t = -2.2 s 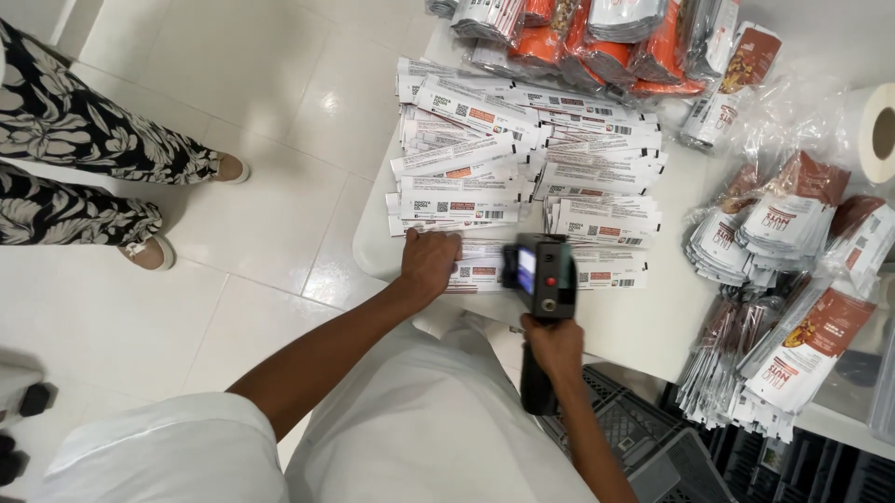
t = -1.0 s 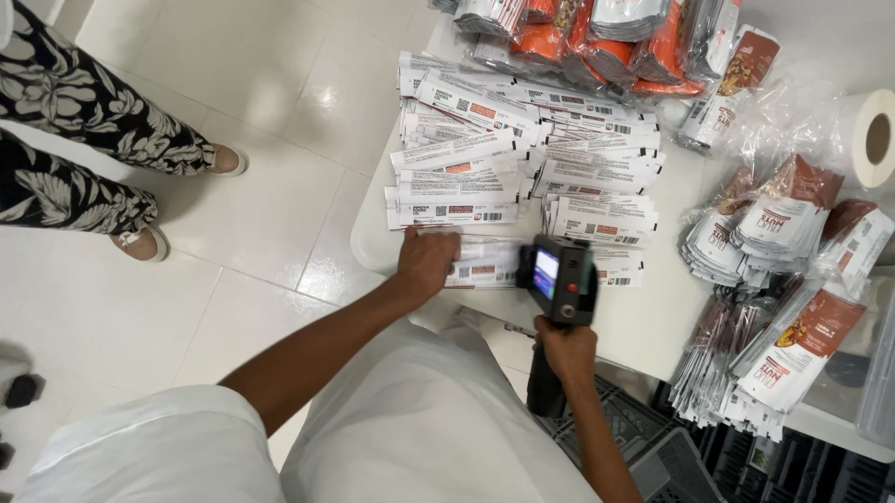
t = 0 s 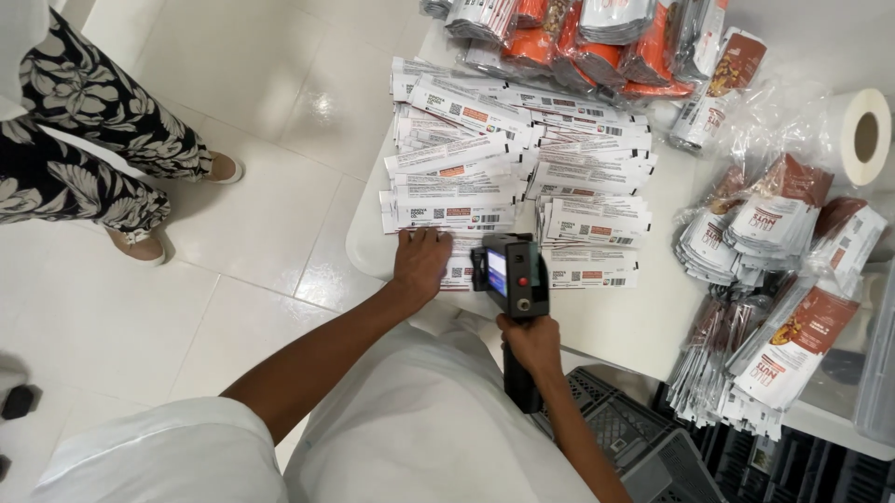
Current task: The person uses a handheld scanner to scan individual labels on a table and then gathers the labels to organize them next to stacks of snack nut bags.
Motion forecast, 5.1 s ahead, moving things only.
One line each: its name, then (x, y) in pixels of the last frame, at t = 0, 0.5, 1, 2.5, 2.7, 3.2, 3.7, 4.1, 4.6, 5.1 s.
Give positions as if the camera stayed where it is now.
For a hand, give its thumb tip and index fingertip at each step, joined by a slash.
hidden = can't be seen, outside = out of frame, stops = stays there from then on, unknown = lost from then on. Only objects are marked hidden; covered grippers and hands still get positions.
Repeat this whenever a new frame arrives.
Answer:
black handheld scanner: (517, 288) (516, 284) (533, 287) (557, 293) (515, 286) (585, 299) (538, 289) (514, 289) (520, 290) (528, 293)
left hand: (438, 264)/(442, 249) (439, 260)/(446, 241) (441, 238)/(448, 219) (432, 227)/(436, 209) (440, 267)/(444, 246) (441, 257)/(445, 254) (442, 268)/(445, 261) (438, 269)/(441, 257) (438, 265)/(445, 247) (449, 261)/(450, 238)
right hand: (500, 324)/(505, 331) (499, 322)/(505, 330) (513, 323)/(516, 331) (523, 330)/(534, 337) (500, 326)/(506, 330) (549, 331)/(548, 339) (516, 322)/(529, 327) (501, 325)/(512, 333) stops

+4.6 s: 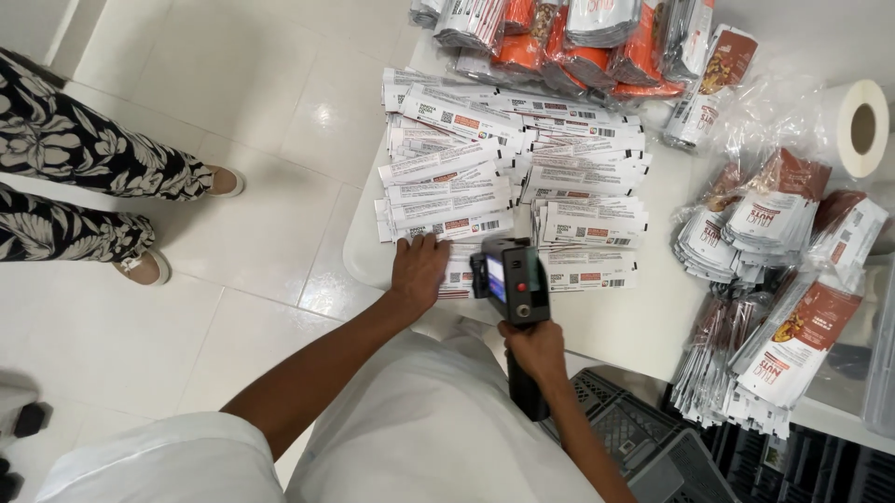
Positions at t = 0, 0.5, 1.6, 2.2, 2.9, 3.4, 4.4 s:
black handheld scanner: (517, 295) (525, 297) (541, 296) (529, 293) (517, 294) (514, 293) (581, 303)
left hand: (435, 273)/(442, 254) (445, 268)/(445, 245) (430, 246)/(438, 228) (445, 269)/(443, 245) (436, 275)/(439, 262) (439, 280)/(439, 259) (435, 238)/(435, 232)
right hand: (503, 330)/(510, 336) (506, 332)/(514, 339) (516, 330)/(522, 339) (511, 330)/(518, 338) (503, 332)/(509, 339) (504, 332)/(513, 336) (547, 338)/(556, 345)

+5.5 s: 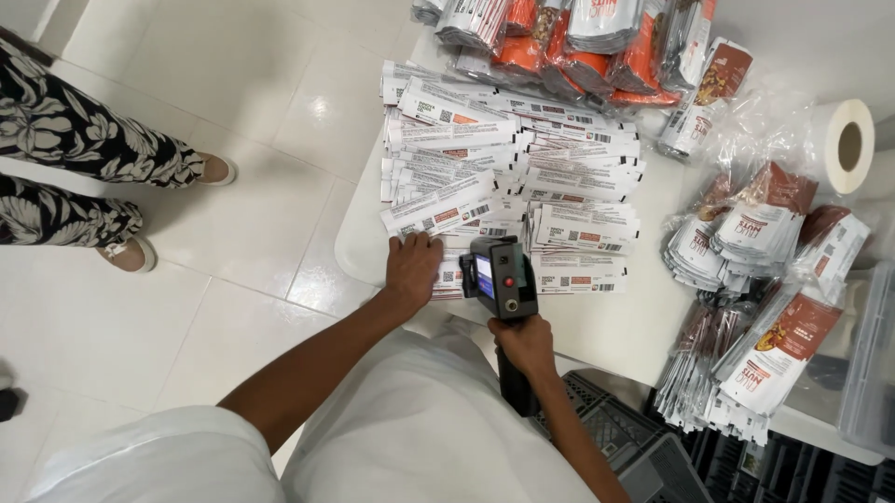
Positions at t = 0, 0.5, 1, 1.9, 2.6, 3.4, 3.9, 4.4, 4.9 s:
black handheld scanner: (503, 289) (507, 291) (520, 288) (519, 286) (531, 288) (557, 292) (557, 289) (533, 285) (504, 285)
left hand: (430, 272)/(434, 255) (427, 270)/(434, 254) (437, 264)/(437, 241) (433, 267)/(435, 259) (437, 272)/(439, 269) (422, 240)/(427, 226) (435, 265)/(437, 266) (433, 267)/(436, 261) (432, 277)/(433, 258)
right hand: (493, 328)/(499, 337) (494, 329)/(502, 336) (502, 325)/(508, 334) (500, 322)/(511, 329) (514, 326)/(523, 330) (530, 328)/(536, 340) (526, 325)/(538, 331) (519, 321)/(529, 329) (494, 326)/(501, 331)

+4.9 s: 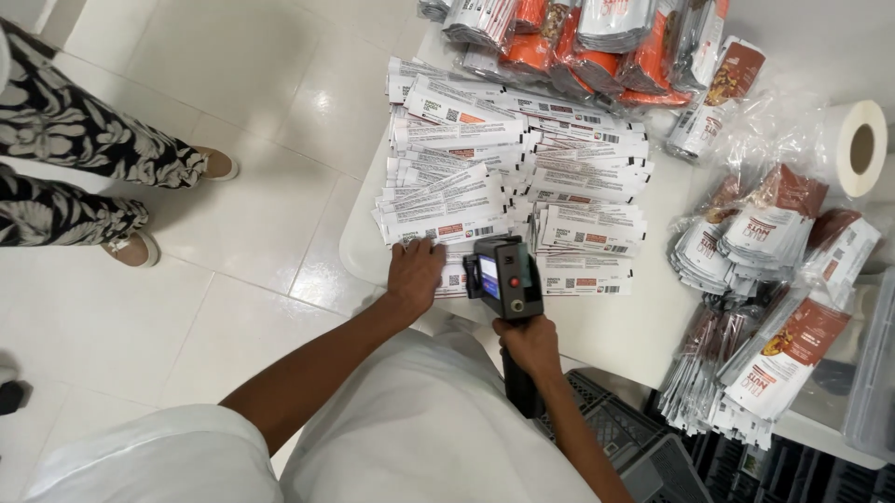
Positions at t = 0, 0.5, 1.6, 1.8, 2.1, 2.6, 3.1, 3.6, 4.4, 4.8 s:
black handheld scanner: (509, 289) (572, 294) (579, 300) (591, 299) (650, 291) (690, 237) stops
fanned pile of white labelled pouches: (452, 180) (452, 180) (452, 180) (452, 180) (452, 180) (452, 180) (462, 191) (451, 204) (450, 230) (440, 213)
stack of brown and white nut pouches: (586, 196) (586, 196) (586, 196) (586, 196) (586, 196) (586, 196) (586, 196) (586, 196) (586, 196) (563, 197)
left hand: (435, 279)/(437, 259) (420, 233)/(422, 219) (433, 280)/(438, 266) (433, 279)/(438, 264) (437, 279)/(442, 262) (437, 269)/(438, 262) (483, 186)/(468, 133) (505, 175)/(465, 138) (518, 180)/(482, 114) (563, 248)/(592, 208)
right hand: (497, 330)/(505, 335) (539, 327)/(538, 322) (546, 332)/(541, 324) (554, 330)/(548, 322) (614, 310)/(615, 306) (652, 254)/(656, 257) (671, 279)/(706, 282) (477, 270)/(510, 274) (534, 277)/(559, 288) (562, 277)/(586, 305)

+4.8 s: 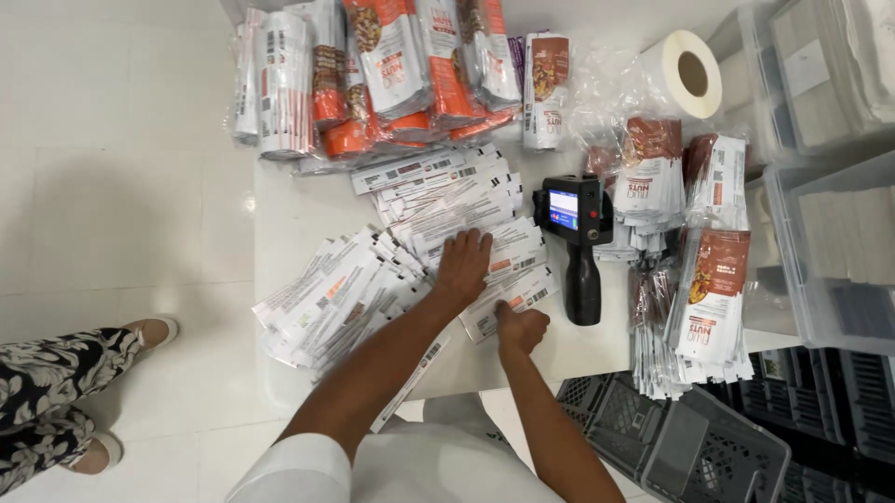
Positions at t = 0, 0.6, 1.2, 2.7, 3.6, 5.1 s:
fanned pile of white labelled pouches: (351, 310) (358, 308) (376, 318) stops
stack of brown and white nut pouches: (461, 235) (465, 238) (471, 231) (470, 202) (493, 227) (557, 275)
left hand: (480, 283)/(486, 238) (433, 330)/(448, 312) (478, 186)/(432, 159) (471, 165)/(467, 153) (519, 234)/(478, 197) (557, 298)/(555, 268)
right hand: (497, 305)/(534, 318) (510, 312)/(542, 316) (501, 273)/(519, 277) (486, 214)/(513, 227) (516, 224)/(510, 227) (567, 314)/(577, 254)

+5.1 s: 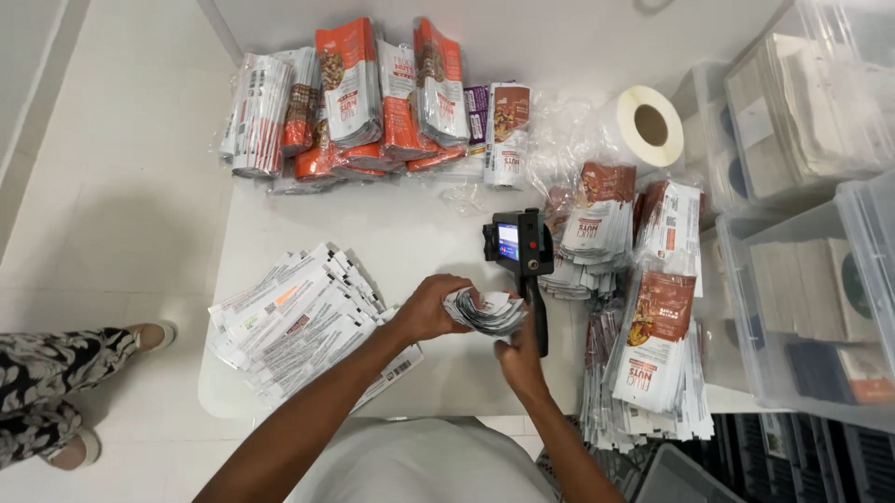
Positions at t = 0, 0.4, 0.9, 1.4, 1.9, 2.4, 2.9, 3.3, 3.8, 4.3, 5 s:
fanned pile of white labelled pouches: (310, 327) (310, 327) (310, 327) (310, 327) (310, 327) (310, 327) (310, 327) (310, 327) (310, 327) (310, 327) (328, 340)
stack of brown and white nut pouches: (485, 310) (492, 335) (498, 344) (542, 256) (602, 207) (583, 163) (471, 303) (474, 310) (472, 351) (509, 302) (674, 224)
clear plastic bag: (487, 200) (487, 200) (487, 200) (487, 200) (487, 200) (486, 195) (452, 210) (459, 239) (469, 328) (508, 296) (674, 217)
left hand: (479, 331)/(478, 301) (490, 440)/(511, 355) (486, 276)/(450, 229) (545, 334)/(509, 264) (534, 285)/(524, 247) (478, 178)/(494, 165) (438, 230)/(441, 211) (464, 254)/(428, 240) (476, 289)/(464, 316) (514, 325)/(492, 346) (327, 314)/(258, 273)
right hand: (498, 352)/(511, 292) (498, 311)/(495, 323) (497, 314)/(488, 301) (506, 265)/(522, 236) (574, 193)/(599, 177) (558, 182)/(574, 151) (458, 334)/(451, 285) (455, 318)/(474, 251) (441, 356)/(468, 301) (510, 331)/(522, 306) (443, 355)/(454, 336)

